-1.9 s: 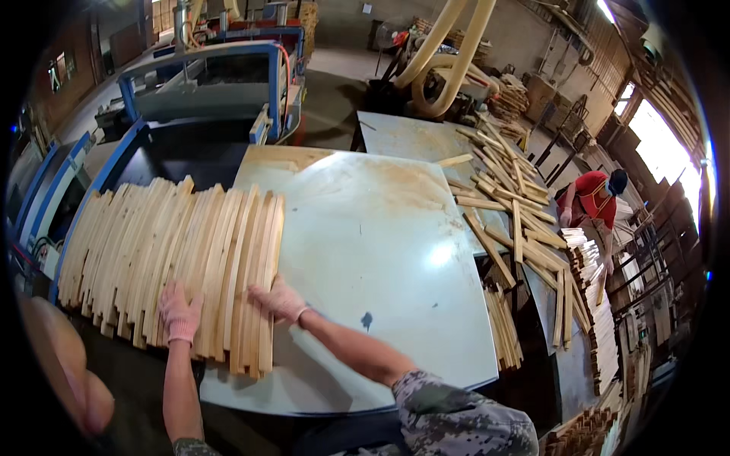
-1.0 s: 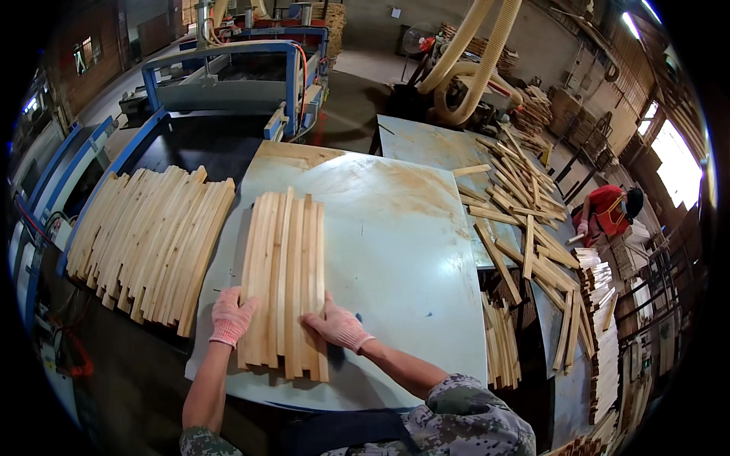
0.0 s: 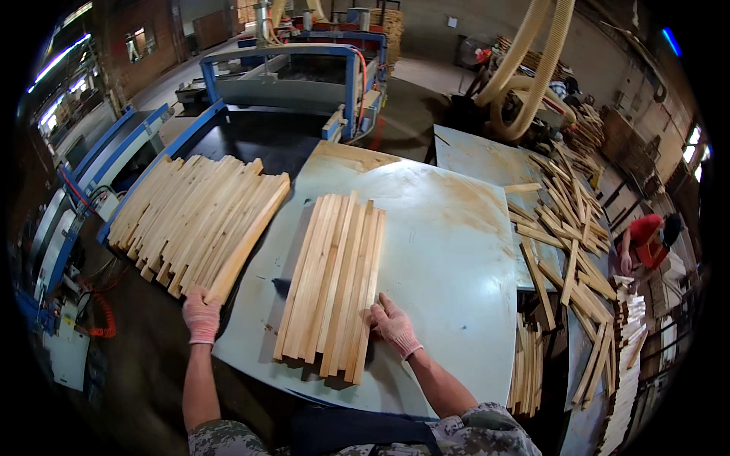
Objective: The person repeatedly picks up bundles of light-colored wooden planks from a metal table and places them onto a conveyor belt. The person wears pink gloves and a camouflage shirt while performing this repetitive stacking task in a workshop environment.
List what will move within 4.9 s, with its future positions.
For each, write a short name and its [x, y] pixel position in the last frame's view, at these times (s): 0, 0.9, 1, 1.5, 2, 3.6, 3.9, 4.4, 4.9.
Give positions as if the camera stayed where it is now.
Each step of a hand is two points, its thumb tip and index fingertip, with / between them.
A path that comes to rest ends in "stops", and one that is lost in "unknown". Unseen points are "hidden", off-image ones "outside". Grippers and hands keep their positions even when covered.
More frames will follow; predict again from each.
single wooden plank: [248, 239] [265, 260] [281, 270] [287, 274] [288, 280] stops
left hand: [216, 299]/[205, 295] [239, 313]/[227, 312] [262, 322]/[253, 322] [270, 302]/[273, 289] [280, 296]/[285, 284] stops

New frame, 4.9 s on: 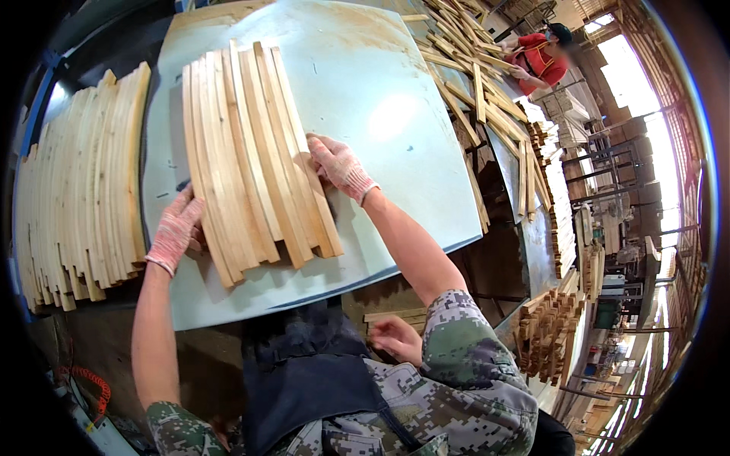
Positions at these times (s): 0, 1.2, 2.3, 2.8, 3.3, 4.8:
narrow bundle of wooden planks: [251, 163] [239, 145] stops
left hand: [201, 201]/[202, 186] [27, 266]/[23, 263] unknown
right hand: [312, 142]/[309, 140] [274, 109]/[294, 75] [181, 171]/[196, 138] [184, 170]/[198, 139] [180, 166]/[191, 136] [180, 172]/[192, 140]

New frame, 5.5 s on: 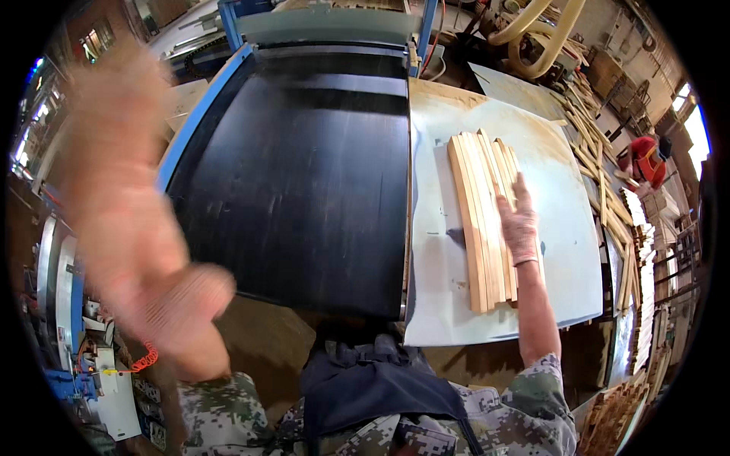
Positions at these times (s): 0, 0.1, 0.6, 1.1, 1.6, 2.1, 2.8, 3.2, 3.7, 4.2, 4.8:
narrow bundle of wooden planks: [490, 217] [490, 217] [488, 217] [397, 217] [208, 199] [184, 182] hidden hidden hidden hidden hidden
left hand: [202, 264]/[133, 137] [269, 250]/[232, 144] [457, 275]/[450, 235] [377, 250]/[354, 217] [182, 260]/[168, 244] [230, 335]/[233, 329] [390, 371]/[396, 358] [461, 395]/[464, 383] [507, 394]/[507, 386] [530, 413]/[531, 406] [542, 426]/[548, 416]
right hand: [486, 201]/[505, 176] [507, 197]/[527, 176] [519, 202]/[520, 214] [438, 204]/[448, 215] [252, 194]/[262, 196] [205, 192]/[208, 196] [433, 401]/[428, 400] [396, 438]/[388, 437] [442, 450]/[432, 450] outside outside

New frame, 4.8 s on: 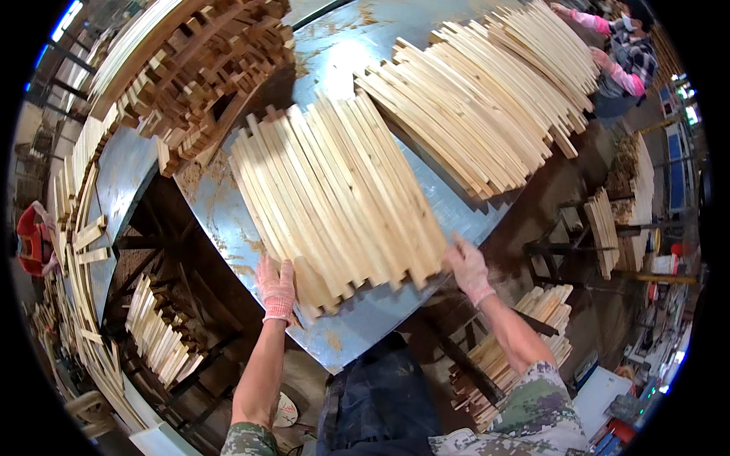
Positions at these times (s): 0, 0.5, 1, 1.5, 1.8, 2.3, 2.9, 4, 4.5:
wide bundle of wooden planks: [336, 203] [327, 209] [338, 287] [256, 421] outside outside outside outside hidden
left hand: [287, 264]/[268, 253] [270, 235]/[251, 230] [305, 316]/[291, 300] [255, 439]/[236, 417] outside outside outside outside outside
right hand: [448, 248]/[456, 233] [407, 194]/[417, 174] [425, 274]/[422, 258] [333, 380]/[325, 347] [244, 455]/[229, 431] outside outside outside [301, 454]/[301, 444]

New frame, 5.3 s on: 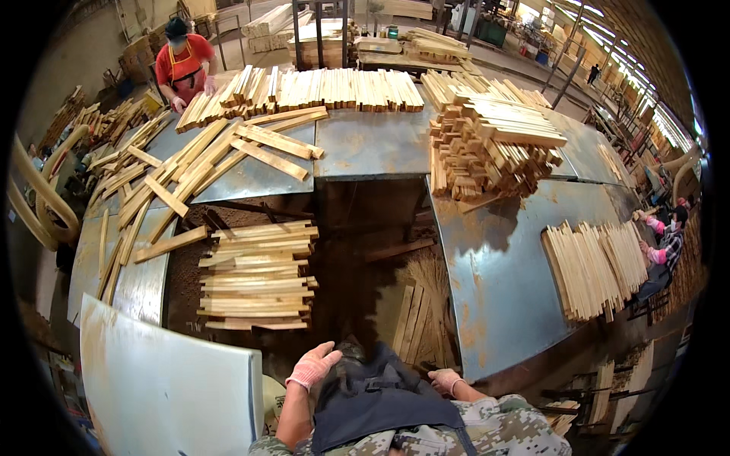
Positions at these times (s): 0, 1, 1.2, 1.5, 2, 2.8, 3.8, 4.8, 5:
wide bundle of wooden planks: [348, 89] [348, 89] [348, 89] [348, 89] [357, 93] [360, 111] [366, 145] stops
left hand: [341, 353]/[332, 343] [348, 157]/[341, 163] [342, 140]/[331, 144] [332, 113]/[316, 111] [334, 111]/[320, 111] [336, 147]/[325, 144] [338, 168]/[315, 173] [324, 160]/[310, 158] [336, 155]/[321, 154]
right hand: [426, 378]/[426, 382] [380, 148]/[394, 145] [381, 129]/[397, 123] [379, 118]/[393, 106] [373, 114]/[388, 104] [387, 148]/[401, 135] [403, 159]/[411, 151] [403, 153]/[414, 145] [398, 152]/[407, 147]

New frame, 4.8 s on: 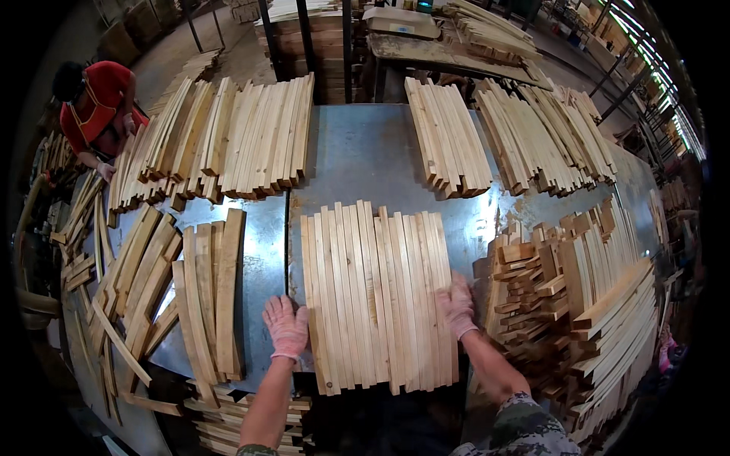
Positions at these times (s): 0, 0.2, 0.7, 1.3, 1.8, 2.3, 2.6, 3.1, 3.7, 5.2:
wide bundle of wooden planks: [379, 296] [376, 297] [379, 303] [258, 391] outside outside hidden hidden hidden hidden
left hand: [304, 314]/[282, 299] [323, 314]/[299, 297] [333, 322]/[323, 311] [247, 445]/[227, 424] unknown
right hand: [438, 292]/[457, 270] [430, 296]/[446, 274] [432, 292]/[431, 284] [310, 350]/[307, 327] outside outside unknown

